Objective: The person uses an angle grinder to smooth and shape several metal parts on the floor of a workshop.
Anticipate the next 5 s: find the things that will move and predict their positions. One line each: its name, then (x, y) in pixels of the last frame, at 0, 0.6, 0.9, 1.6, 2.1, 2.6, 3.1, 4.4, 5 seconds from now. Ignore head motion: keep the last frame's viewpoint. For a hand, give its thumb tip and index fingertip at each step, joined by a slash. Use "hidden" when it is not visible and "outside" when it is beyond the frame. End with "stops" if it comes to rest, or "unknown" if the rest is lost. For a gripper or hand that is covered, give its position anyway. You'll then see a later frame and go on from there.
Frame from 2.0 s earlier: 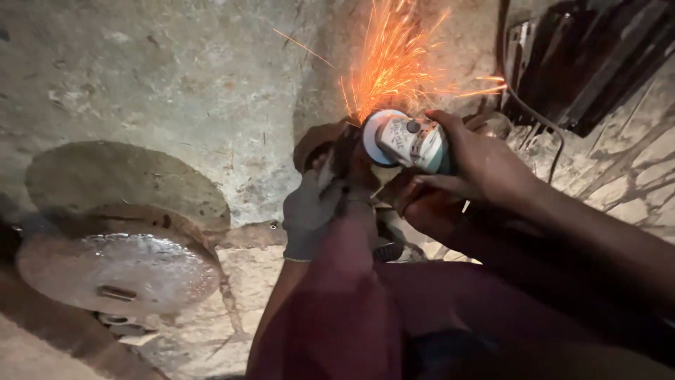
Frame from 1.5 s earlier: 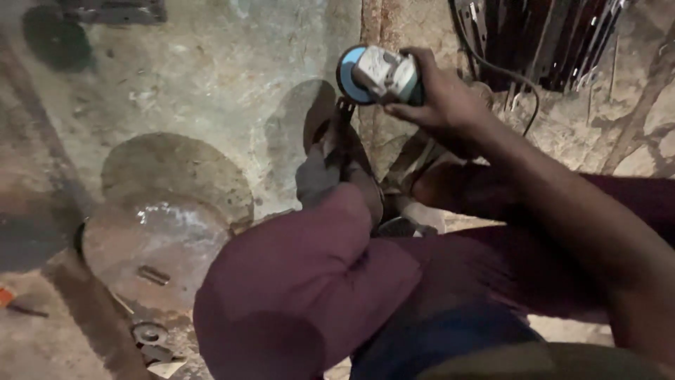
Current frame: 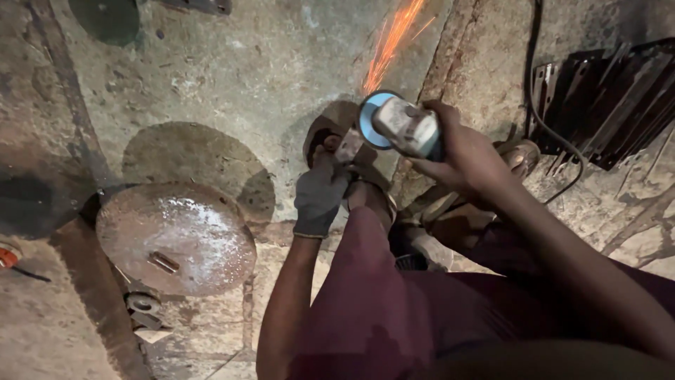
angle grinder with blue disc: (407, 128) (423, 129) (408, 141) (431, 144) (374, 98) (362, 92) (373, 96) (371, 104) (337, 115)
flat slotted metal bracket: (346, 151) (332, 177) (342, 170) (329, 140) (332, 123) (330, 120) (329, 121) (324, 127) (320, 138)
left hand: (345, 171)/(332, 160) (336, 205)/(324, 194) (341, 200)/(315, 176) (328, 174)/(315, 153) (324, 155)/(307, 143) (320, 153)/(309, 137) (320, 150)/(306, 138) (323, 159)/(300, 142) (323, 161)/(301, 139)
right hand: (413, 165)/(434, 101) (423, 166)/(442, 105) (412, 175)/(427, 115) (434, 180)/(450, 119) (379, 141)/(399, 61) (370, 136)/(381, 58) (380, 136)/(396, 65) (374, 146)/(398, 70) (351, 156)/(353, 83)

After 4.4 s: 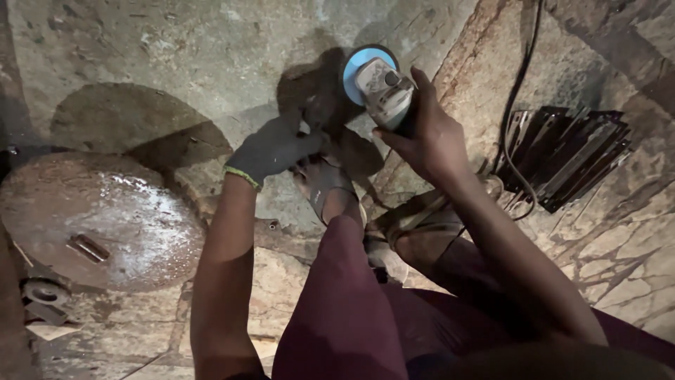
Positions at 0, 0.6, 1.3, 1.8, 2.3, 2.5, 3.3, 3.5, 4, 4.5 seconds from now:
angle grinder with blue disc: (386, 95) (351, 98) (384, 98) (365, 96) (359, 99) (357, 100) (402, 84) (418, 79) (429, 86) (419, 90)
flat slotted metal bracket: (329, 111) (322, 121) (320, 92) (323, 102) (325, 107) (324, 102) (326, 69) (275, 55) (290, 93) (290, 77)
left hand: (323, 142)/(299, 122) (323, 143)/(302, 119) (282, 98)/(294, 84) (275, 86)/(328, 93) (283, 93)/(317, 93) (292, 110)/(279, 81) (300, 101)/(313, 110) (281, 104)/(293, 99) (339, 143)/(333, 115) (312, 106)/(302, 89)
right hand: (379, 138)/(420, 68) (354, 143)/(377, 70) (377, 140)/(418, 77) (365, 138)/(396, 70) (363, 142)/(391, 72) (360, 146)/(390, 76) (385, 123)/(435, 65) (403, 112)/(451, 62) (415, 108)/(452, 67) (405, 110)/(444, 71)

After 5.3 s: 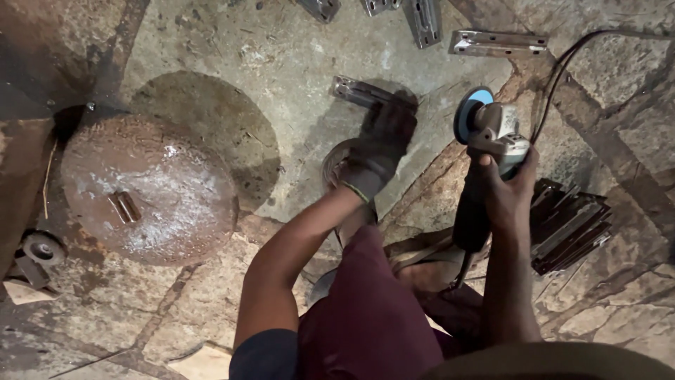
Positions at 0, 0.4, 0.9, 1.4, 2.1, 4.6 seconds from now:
angle grinder with blue disc: (494, 146) (499, 148) (499, 154) (489, 153) (474, 150) (338, 139)
flat slotted metal bracket: (371, 95) (369, 100) (412, 130) (423, 134) (294, 109) (294, 109)
left hand: (405, 136)/(413, 114) (395, 115)/(396, 98) (411, 152)/(417, 116) (408, 155)/(407, 134) (453, 176)/(452, 169) (326, 181)/(341, 177)
right hand: (481, 155)/(515, 140) (487, 162)/(520, 145) (480, 171)/(527, 145) (467, 170)/(518, 145) (469, 186)/(512, 155) (328, 171)/(382, 138)

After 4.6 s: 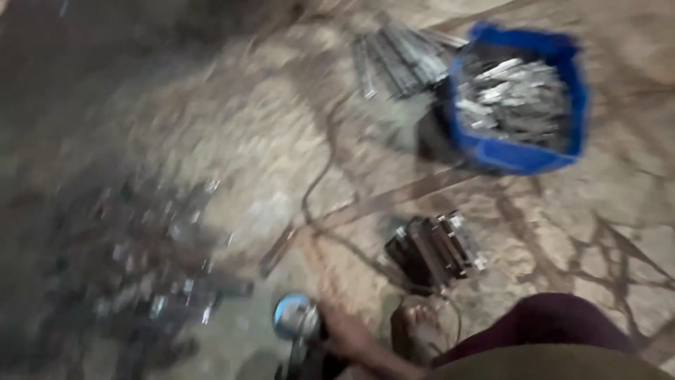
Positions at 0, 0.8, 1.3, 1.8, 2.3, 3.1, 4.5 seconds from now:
angle grinder with blue disc: (299, 325) (302, 310) (297, 309) (305, 309) (300, 306) stops
left hand: (315, 346)/(322, 336) (335, 323)/(328, 317) (327, 328)/(327, 318) (328, 308)/(336, 298) (318, 318)/(335, 305) (314, 322)/(335, 314) (314, 321)/(332, 312)
right hand: (314, 341)/(314, 300) (323, 321)/(300, 291) (315, 321)/(295, 292) (316, 327)/(294, 301) (309, 324)/(291, 297) (311, 324)/(291, 298) (319, 317)/(294, 292)

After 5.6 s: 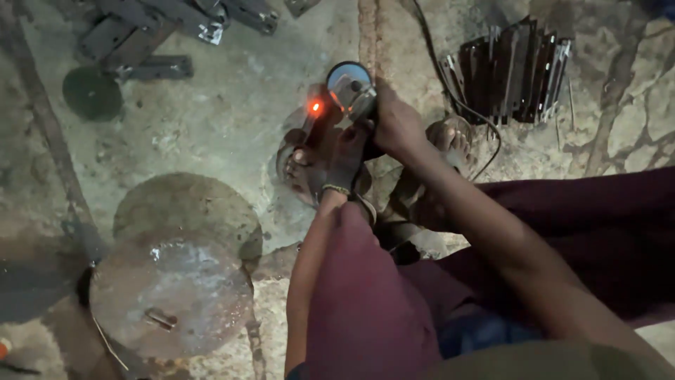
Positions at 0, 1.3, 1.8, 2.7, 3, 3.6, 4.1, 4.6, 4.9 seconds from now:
angle grinder with blue disc: (355, 97) (344, 98) (343, 99) (333, 95) (328, 94) (327, 98) (329, 103) (338, 98) (331, 105)
left hand: (366, 126)/(373, 126) (357, 120)/(372, 124) (360, 119)/(374, 128) (353, 121)/(368, 120) (346, 123)/(362, 114) (351, 120)/(369, 119) (354, 126)/(362, 120) (351, 123)/(366, 125) (354, 131)/(359, 129)
right hand: (366, 120)/(384, 70) (360, 122)/(360, 81) (356, 122)/(361, 79) (359, 118)/(342, 75) (357, 114)/(338, 73) (359, 113)/(336, 75) (357, 121)/(339, 81) (352, 124)/(350, 80) (349, 127)/(342, 83)

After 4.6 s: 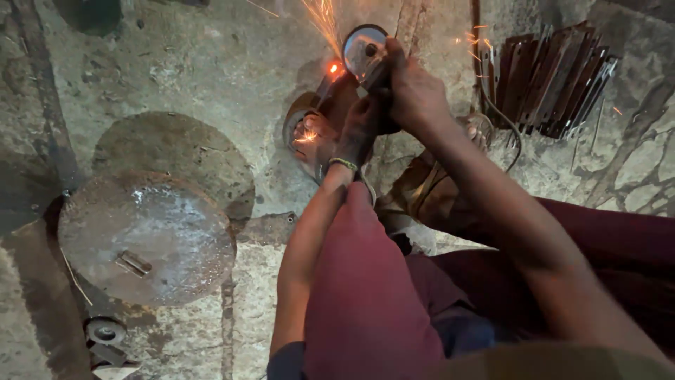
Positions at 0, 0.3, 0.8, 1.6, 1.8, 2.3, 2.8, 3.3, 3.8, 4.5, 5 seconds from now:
angle grinder with blue disc: (370, 61) (360, 69) (357, 65) (353, 70) (353, 68) (360, 69) (365, 69) (369, 71) (374, 74) (394, 89) (364, 74)
left hand: (376, 93)/(390, 98) (375, 103)/(380, 101) (373, 98)/(380, 98) (367, 102)/(379, 100) (370, 104)/(380, 103) (369, 98)/(381, 99) (375, 101)/(385, 105) (381, 110)/(385, 110) (385, 108)/(390, 110) (398, 124)/(401, 132) (377, 111)/(385, 114)
right hand: (382, 93)/(392, 42) (379, 96)/(382, 44) (375, 95)/(381, 44) (382, 92)/(373, 44) (385, 95)/(375, 43) (374, 94)/(378, 43) (376, 97)/(387, 48) (375, 99)/(390, 49) (378, 104)/(393, 52) (400, 119)/(419, 67) (372, 108)/(383, 51)

